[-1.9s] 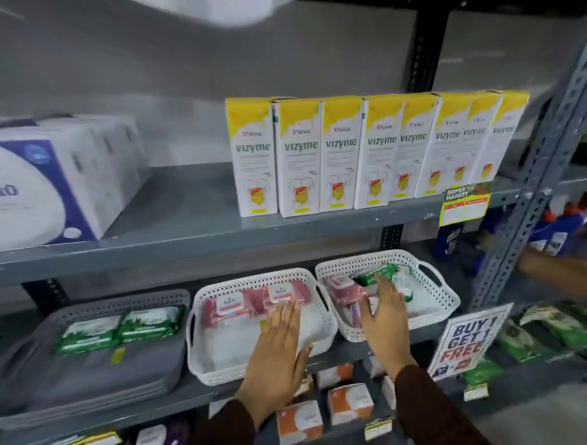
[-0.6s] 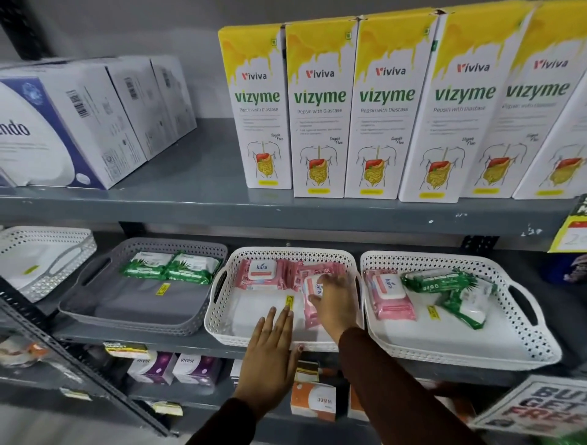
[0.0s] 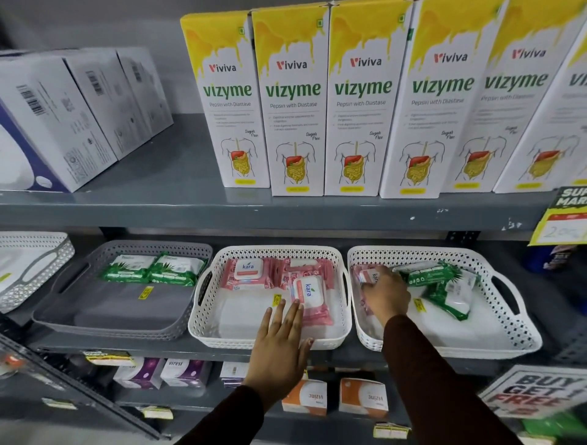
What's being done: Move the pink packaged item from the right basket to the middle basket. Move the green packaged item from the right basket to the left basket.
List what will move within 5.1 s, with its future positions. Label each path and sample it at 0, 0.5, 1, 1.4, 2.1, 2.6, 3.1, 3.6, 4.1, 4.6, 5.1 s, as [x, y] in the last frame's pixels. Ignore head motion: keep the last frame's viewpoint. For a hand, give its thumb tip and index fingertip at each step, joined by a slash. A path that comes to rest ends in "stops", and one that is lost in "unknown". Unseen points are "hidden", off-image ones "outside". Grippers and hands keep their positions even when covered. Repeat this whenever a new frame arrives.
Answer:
pink Kara wipes pack: [368, 283] [370, 259] [249, 288] [245, 298] [250, 306] stops
green aloe wipes pack: [427, 273] [427, 273] [427, 273] [427, 273] [405, 276] [379, 292] [377, 279] [212, 260] [162, 280] [170, 288] [170, 288]
left hand: [308, 337]/[299, 308] [269, 336]/[259, 307] [223, 334]/[215, 302] [237, 336]/[230, 305] [335, 346]/[325, 315] [325, 345]/[316, 311] [265, 340]/[262, 308] [153, 325]/[152, 302] [107, 325]/[109, 301] [205, 320]/[206, 287] [327, 338]/[323, 305]
right hand: [365, 286]/[376, 276] [357, 263]/[380, 253] [237, 294]/[248, 282] [256, 288]/[257, 274] [418, 289]/[409, 277] [368, 293]/[390, 292] [370, 294]/[392, 281] [191, 281]/[208, 260] [144, 294]/[163, 281] [234, 270]/[246, 254] [418, 302]/[439, 292]

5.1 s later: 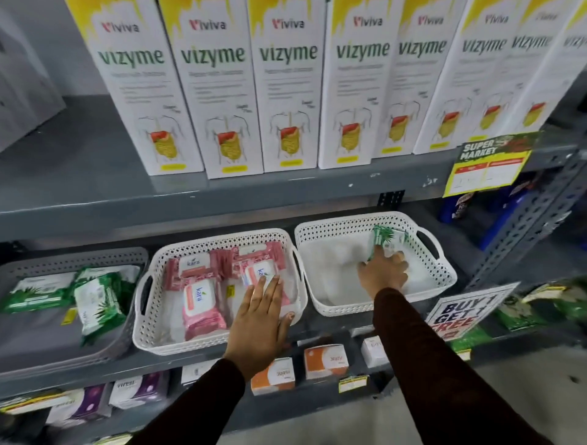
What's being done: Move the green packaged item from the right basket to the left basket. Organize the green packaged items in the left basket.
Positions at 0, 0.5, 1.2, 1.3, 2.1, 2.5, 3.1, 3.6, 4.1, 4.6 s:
green aloe wipes pack: [100, 306] [100, 306] [100, 306] [100, 306] [100, 306] [93, 310] [81, 318] [89, 312] [101, 313] [80, 331]
green aloe wipes pack: [389, 241] [376, 255] [331, 238] [302, 231] outside outside [26, 331] outside outside outside
left hand: [288, 315]/[279, 285] [291, 314]/[279, 283] [242, 322]/[230, 288] [212, 327]/[199, 293] outside/[5, 358] outside/[6, 350] [39, 333]/[30, 321] outside outside [53, 357]/[23, 365]
right hand: [362, 264]/[378, 253] [353, 279]/[364, 274] [326, 263]/[335, 240] [292, 257]/[304, 232] [21, 330]/[32, 306] [55, 309]/[69, 284] [88, 334]/[93, 301] [20, 354]/[26, 328] [37, 322]/[41, 305] [77, 324]/[98, 315]

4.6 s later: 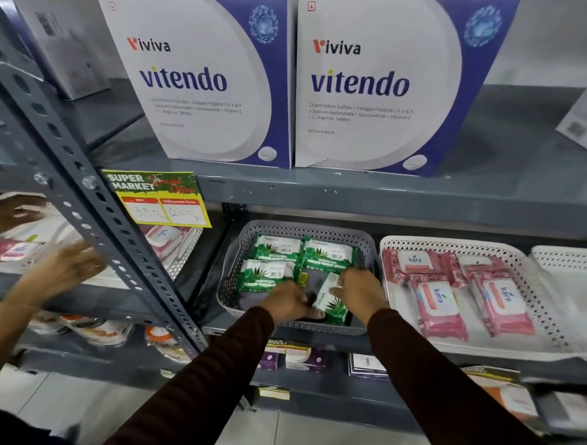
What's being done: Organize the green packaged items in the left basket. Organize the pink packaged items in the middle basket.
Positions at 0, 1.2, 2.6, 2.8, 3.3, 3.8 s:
pink Kara wipes pack: [501, 302] [501, 302] [497, 313] [489, 307] [489, 305] [476, 306]
green aloe wipes pack: [333, 298] [325, 277] [329, 285] stops
left hand: [323, 316]/[303, 316] [275, 280]/[272, 271] [435, 307]/[423, 280] [434, 306]/[423, 280] [442, 274]/[433, 258] [446, 277]/[432, 252]
right hand: [330, 291]/[341, 287] [329, 296]/[313, 264] [504, 327]/[496, 297] [512, 320]/[489, 298] [491, 281]/[482, 261] [472, 278]/[473, 255]

